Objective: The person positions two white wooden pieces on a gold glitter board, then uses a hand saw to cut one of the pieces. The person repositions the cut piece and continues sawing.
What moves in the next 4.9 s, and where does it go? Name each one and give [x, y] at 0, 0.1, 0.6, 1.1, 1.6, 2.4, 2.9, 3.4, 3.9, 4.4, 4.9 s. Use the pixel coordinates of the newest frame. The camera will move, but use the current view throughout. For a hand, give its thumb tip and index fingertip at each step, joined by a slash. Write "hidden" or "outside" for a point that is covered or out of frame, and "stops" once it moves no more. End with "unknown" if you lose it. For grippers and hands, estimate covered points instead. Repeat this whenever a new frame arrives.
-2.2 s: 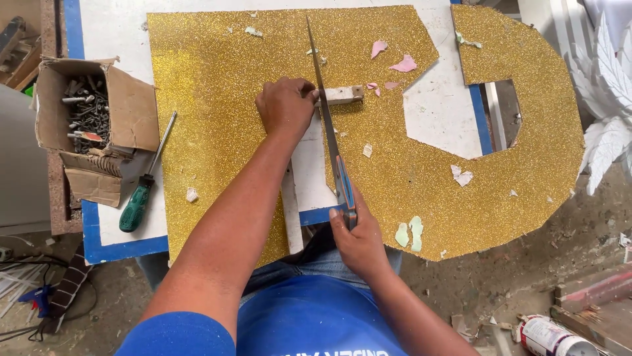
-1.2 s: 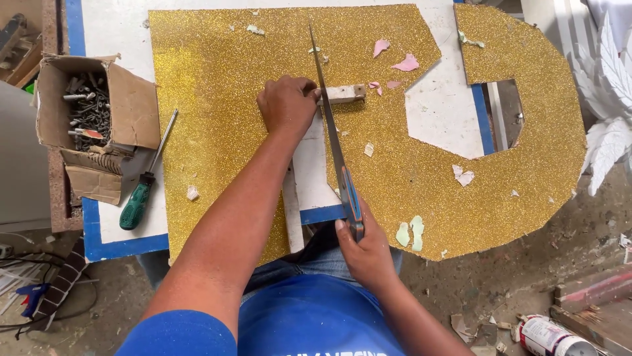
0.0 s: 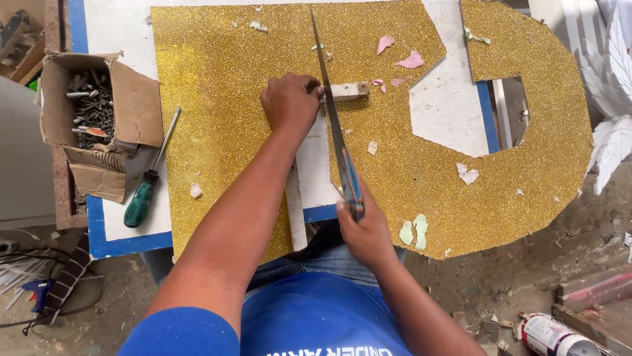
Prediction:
hand saw with blue and black handle: [337, 133] [334, 116] [337, 132] [340, 146] [337, 142] [334, 129] [338, 146] [335, 138] [335, 127] [333, 103] [331, 100]
right hand: [342, 203]/[352, 175] [338, 187]/[349, 159] [342, 202]/[354, 172] [347, 217]/[355, 187] [343, 214]/[354, 184] [339, 200]/[353, 170] [343, 215]/[353, 183] [340, 209]/[351, 177] [338, 198]/[350, 168] [335, 174]/[347, 145] [335, 176]/[346, 146]

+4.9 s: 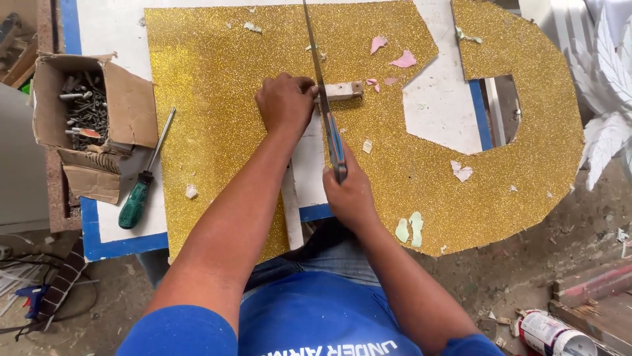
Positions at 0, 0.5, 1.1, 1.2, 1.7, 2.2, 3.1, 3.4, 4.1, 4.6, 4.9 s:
hand saw with blue and black handle: [324, 99] [327, 112] [327, 111] [324, 105] [325, 102] [327, 120] [331, 136] [325, 105] [337, 156] [333, 149] [333, 149]
right hand: [329, 174]/[340, 144] [333, 185]/[344, 156] [333, 185]/[343, 156] [334, 180]/[343, 151] [333, 178]/[342, 149] [332, 191]/[342, 161] [338, 206]/[346, 172] [333, 179]/[342, 148] [343, 228]/[355, 192] [335, 225]/[347, 191] [337, 225]/[348, 192]

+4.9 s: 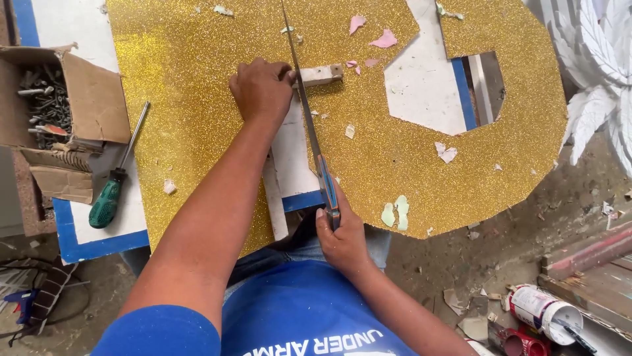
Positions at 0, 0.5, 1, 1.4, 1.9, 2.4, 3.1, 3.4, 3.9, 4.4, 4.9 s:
hand saw with blue and black handle: [313, 135] [312, 137] [313, 138] [313, 139] [314, 139] [313, 138] [313, 139] [313, 138] [316, 145] [307, 107] [302, 94]
right hand: [320, 213]/[331, 180] [321, 214]/[330, 180] [322, 215]/[332, 182] [322, 215]/[331, 182] [321, 216]/[330, 183] [320, 216]/[330, 182] [319, 215]/[328, 182] [320, 215]/[329, 184] [324, 219]/[332, 184] [318, 184]/[325, 148] [315, 172]/[321, 137]

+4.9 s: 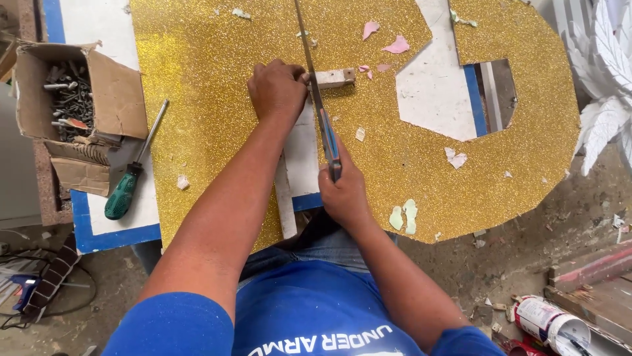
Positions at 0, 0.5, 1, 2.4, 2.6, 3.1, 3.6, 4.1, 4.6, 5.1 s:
hand saw with blue and black handle: [317, 96] [321, 112] [326, 138] [311, 75] [321, 121] [342, 74] [402, 55] [405, 80] [400, 68] [395, 63]
short white wooden piece with brown end: [320, 79] [321, 81] [320, 78] [318, 76] [319, 77] [319, 84] [293, 40] [228, 123] [266, 145] [283, 135]
left hand: [311, 77]/[305, 71] [309, 76]/[304, 72] [308, 77]/[302, 78] [310, 75]/[303, 70] [305, 77]/[303, 75] [298, 70]/[293, 79] [298, 54]/[285, 47] [227, 128]/[217, 134] [284, 160]/[246, 141] [301, 156]/[260, 122]
right hand: [326, 173]/[334, 138] [328, 186]/[337, 153] [332, 209]/[342, 175] [323, 155]/[334, 120] [330, 193]/[340, 158] [350, 137]/[350, 119] [397, 124]/[409, 89] [389, 137]/[406, 116] [388, 128]/[403, 106] [410, 117]/[411, 107]

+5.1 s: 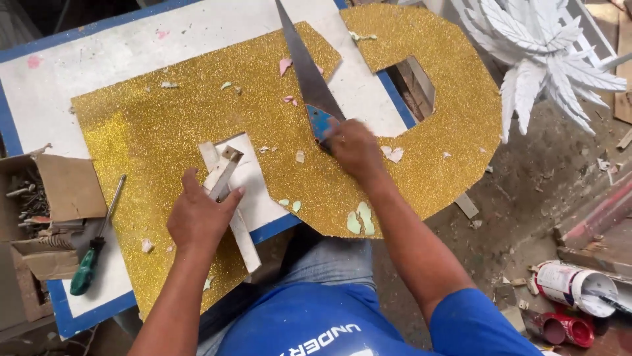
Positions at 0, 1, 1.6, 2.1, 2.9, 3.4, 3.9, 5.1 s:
short white wooden piece with brown end: [217, 178] [219, 168] [205, 158] [215, 163] [191, 153] [245, 142] [243, 143] [235, 129]
long white wooden stick: hidden hidden hidden hidden [264, 137] [268, 161] [268, 161] [258, 161]
left hand: [238, 192]/[194, 172] [234, 189]/[202, 166] [224, 182]/[194, 159] [232, 186]/[200, 162] [201, 179]/[185, 158] [243, 165]/[234, 145] [222, 137]/[257, 124] [229, 148]/[210, 138]
right hand: [334, 129]/[334, 120] [481, 171]/[475, 177] [482, 161]/[474, 159] [478, 198]/[477, 193] [297, 193]/[291, 165] [324, 159]/[336, 132] [329, 157]/[334, 133] [283, 201]/[284, 178]

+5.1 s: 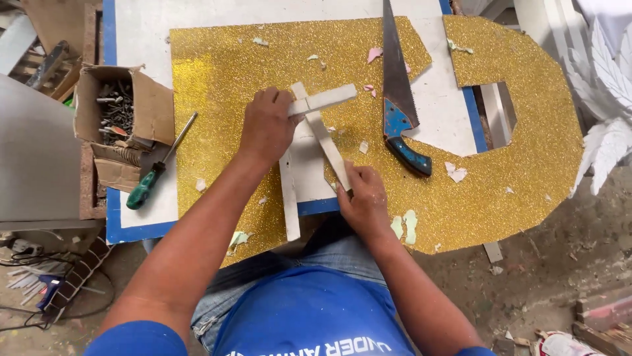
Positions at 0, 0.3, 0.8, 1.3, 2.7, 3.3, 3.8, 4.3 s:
hand saw with blue and black handle: [398, 91] [398, 91] [398, 85] [419, 93] [322, 144] [330, 161] [345, 193] [323, 143]
short white wooden piece with brown end: [316, 102] [311, 114] [316, 113] [314, 108] stops
left hand: [303, 119]/[289, 105] [301, 130]/[289, 118] [295, 110]/[290, 107] [296, 125]/[289, 110] [278, 107]/[279, 111] stops
right hand: [338, 184]/[346, 163] [341, 183]/[356, 162] [399, 157]/[417, 122] [410, 165]/[424, 141] [341, 208]/[346, 180] [353, 233]/[357, 203] [369, 267]/[373, 238] [340, 209]/[346, 182]

